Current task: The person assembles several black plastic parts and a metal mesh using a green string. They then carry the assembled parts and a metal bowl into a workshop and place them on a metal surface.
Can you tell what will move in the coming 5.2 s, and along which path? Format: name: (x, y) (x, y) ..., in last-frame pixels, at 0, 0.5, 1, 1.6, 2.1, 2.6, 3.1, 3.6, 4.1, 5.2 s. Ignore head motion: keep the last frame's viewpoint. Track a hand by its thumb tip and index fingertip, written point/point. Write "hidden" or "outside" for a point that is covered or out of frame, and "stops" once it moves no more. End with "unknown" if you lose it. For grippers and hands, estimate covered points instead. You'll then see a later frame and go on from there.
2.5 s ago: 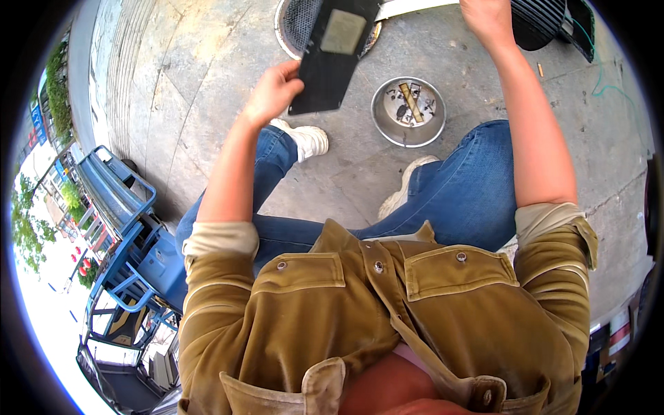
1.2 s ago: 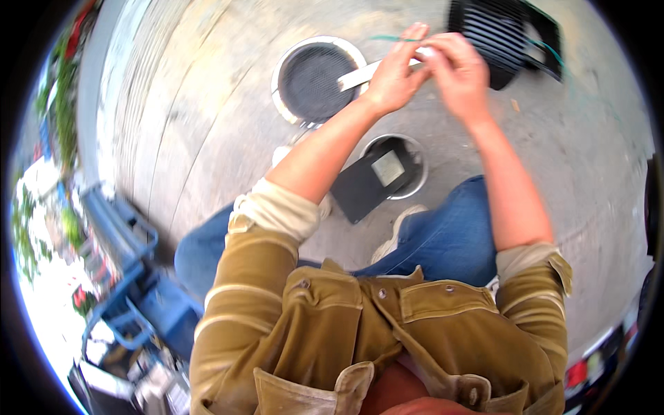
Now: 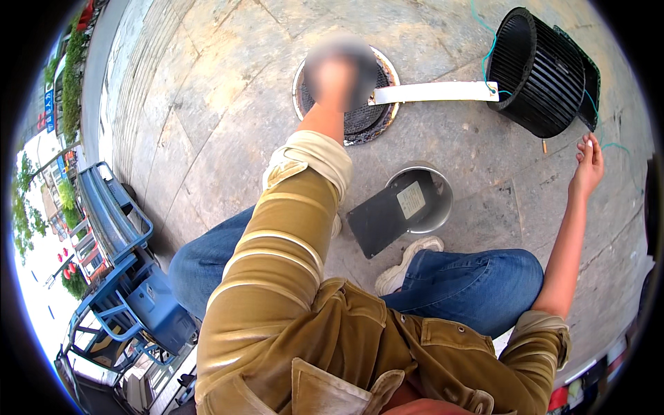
black blower wheel and parts tied with green string: (539, 75) (539, 75) (539, 75) (545, 76) (534, 72) (550, 86) (553, 105) (553, 116) (548, 107) (561, 118)
left hand: (354, 64)/(346, 62) (385, 108)/(381, 107) (451, 117)/(456, 103) (511, 62)/(506, 58) (493, 52)/(499, 61) (624, 117)/(610, 93) (603, 58)/(592, 80) (612, 109)/(606, 96) (569, 93)/(551, 76) (626, 128)/(633, 126)
right hand: (590, 142)/(589, 133) (588, 133)/(587, 126) (579, 136)/(574, 132) (612, 160)/(602, 147) (628, 131)/(624, 116) unknown

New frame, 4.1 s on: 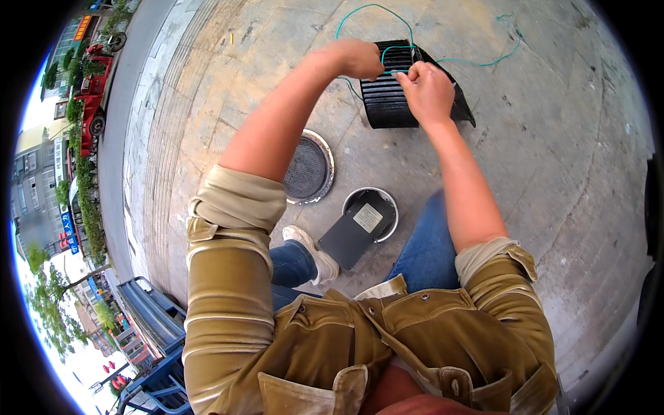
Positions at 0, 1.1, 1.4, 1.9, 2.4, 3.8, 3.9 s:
black blower wheel and parts tied with green string: (396, 91) (395, 91) (391, 102) (394, 100) (393, 101) (390, 114) (389, 114)
left hand: (377, 74)/(369, 74) (395, 52)/(399, 43) (468, 69)/(468, 66) (406, 78)/(403, 80) (399, 53)/(406, 53) (388, 71)/(394, 78) (389, 62)/(395, 66)
right hand: (402, 80)/(413, 76) (433, 67)/(433, 62) (398, 77)/(398, 72) (416, 77)/(406, 72) (426, 64)/(415, 60) (409, 68)/(415, 81) (406, 71)/(410, 87)

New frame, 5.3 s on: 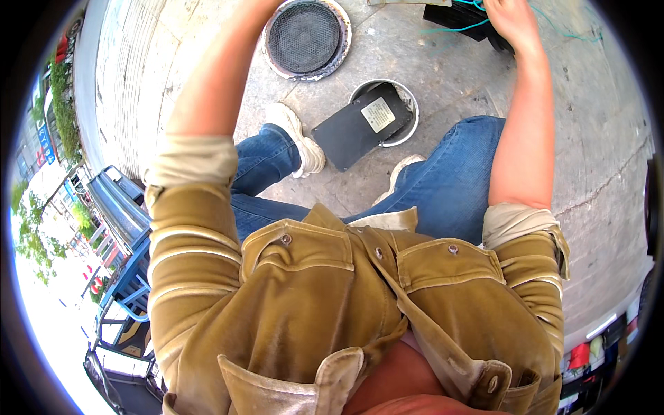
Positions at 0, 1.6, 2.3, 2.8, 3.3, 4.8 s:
flat black plate with label: (362, 126) (430, 9) outside outside (493, 2) hidden
round metal pot: (386, 112) outside outside outside outside hidden
round metal mesh cover: (306, 36) (306, 36) (325, 32) (193, 41) outside (280, 341)
black blower wheel and parts tied with green string: (460, 17) (500, 10) (464, 20) (480, 20) (472, 21) outside
left hand: outside outside (287, 60)/(288, 66) (166, 19)/(166, 20) (182, 8)/(179, 11) (279, 366)/(279, 369)

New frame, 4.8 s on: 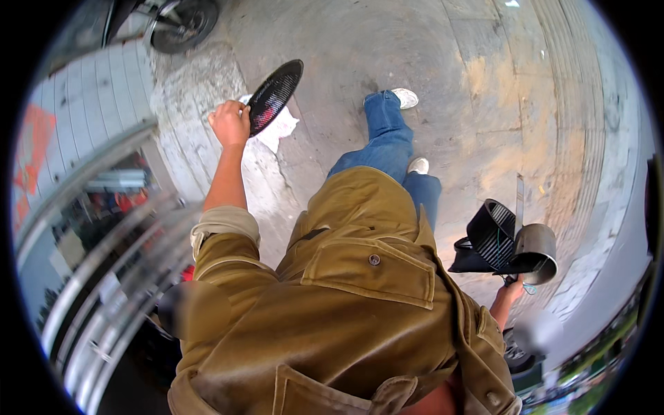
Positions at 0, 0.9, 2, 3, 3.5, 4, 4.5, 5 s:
flat black plate with label: (524, 264) (460, 225) (425, 206) (401, 194) (402, 196) (430, 206) (430, 210) (393, 208)
round metal pot: (535, 253) (457, 202) (425, 175) (412, 166) (408, 164) (426, 166) (427, 169) (386, 182)
round metal mesh cover: (273, 98) (317, 323) (319, 177) (319, 177) (319, 177) (319, 177) (321, 177) (267, 266)
black blower wheel and parts tied with green string: (491, 237) (433, 223) (408, 191) (395, 180) (392, 180) (408, 180) (410, 186) (381, 208)
left hand: (248, 110)/(244, 111) (315, 329)/(314, 330) (311, 195)/(311, 197) (348, 172)/(346, 171) (334, 178)/(334, 175) (319, 200)/(319, 199) (313, 195)/(314, 196) (271, 282)/(270, 281)
right hand: (521, 271)/(517, 272) (471, 222)/(478, 222) (434, 189)/(436, 192) (420, 181)/(422, 184) (417, 178)/(421, 181) (431, 182)/(436, 180) (432, 188)/(437, 185) (402, 202)/(407, 203)

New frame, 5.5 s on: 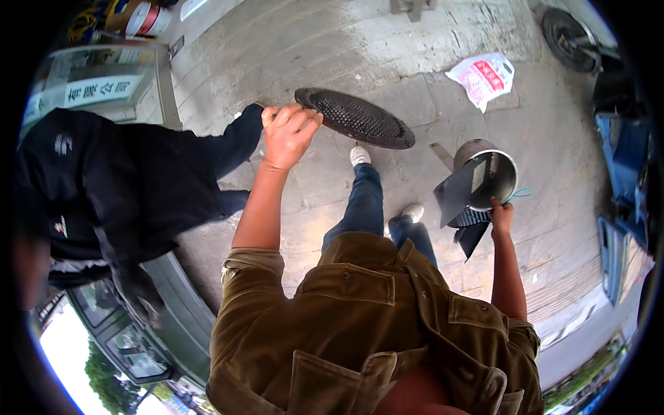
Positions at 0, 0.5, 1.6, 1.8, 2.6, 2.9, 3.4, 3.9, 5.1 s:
flat black plate with label: (464, 188) (359, 62) outside outside hidden hidden hidden hidden hidden
round metal pot: (487, 173) (377, 35) outside hidden hidden hidden hidden hidden hidden
round metal mesh cover: (355, 117) (227, 95) (161, 70) (154, 30) outside outside hidden hidden hidden
black blower wheel and parts tied with green string: (470, 221) (385, 92) outside outside hidden hidden hidden hidden hidden
left hand: (313, 125)/(319, 121) (206, 113)/(207, 113) (147, 77)/(146, 78) (142, 38)/(140, 39) outside outside unknown
right hand: (492, 198)/(492, 205) (396, 45)/(401, 52) outside unknown

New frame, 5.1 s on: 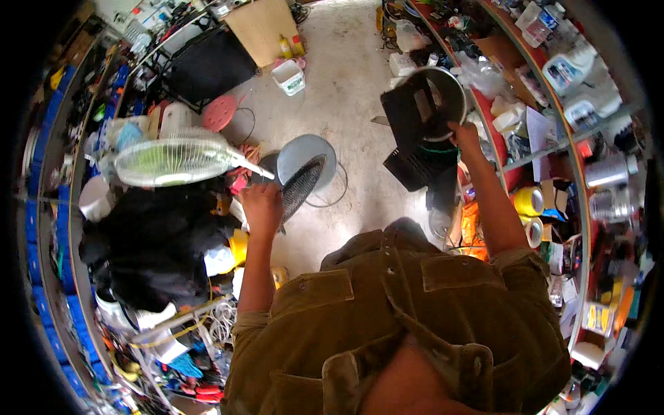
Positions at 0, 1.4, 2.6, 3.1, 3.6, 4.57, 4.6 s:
flat black plate with label: (413, 114) outside outside outside outside outside outside
round metal pot: (436, 104) outside outside outside outside outside outside
round metal mesh cover: (300, 188) outside outside outside outside outside outside
black blower wheel and parts tied with green string: (419, 166) outside outside outside outside outside outside
left hand: (278, 193)/(275, 193) outside outside outside outside outside outside
right hand: (448, 124)/(448, 126) outside outside outside outside outside outside

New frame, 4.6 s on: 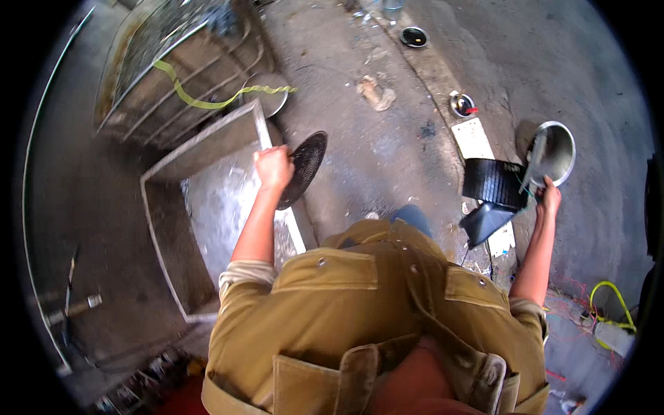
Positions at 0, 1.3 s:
flat black plate with label: (534, 159) outside
round metal pot: (547, 153) outside
round metal mesh cover: (302, 169) outside
black blower wheel and parts tied with green string: (494, 184) outside
left hand: (287, 160)/(285, 158) outside
right hand: (545, 176)/(543, 180) outside

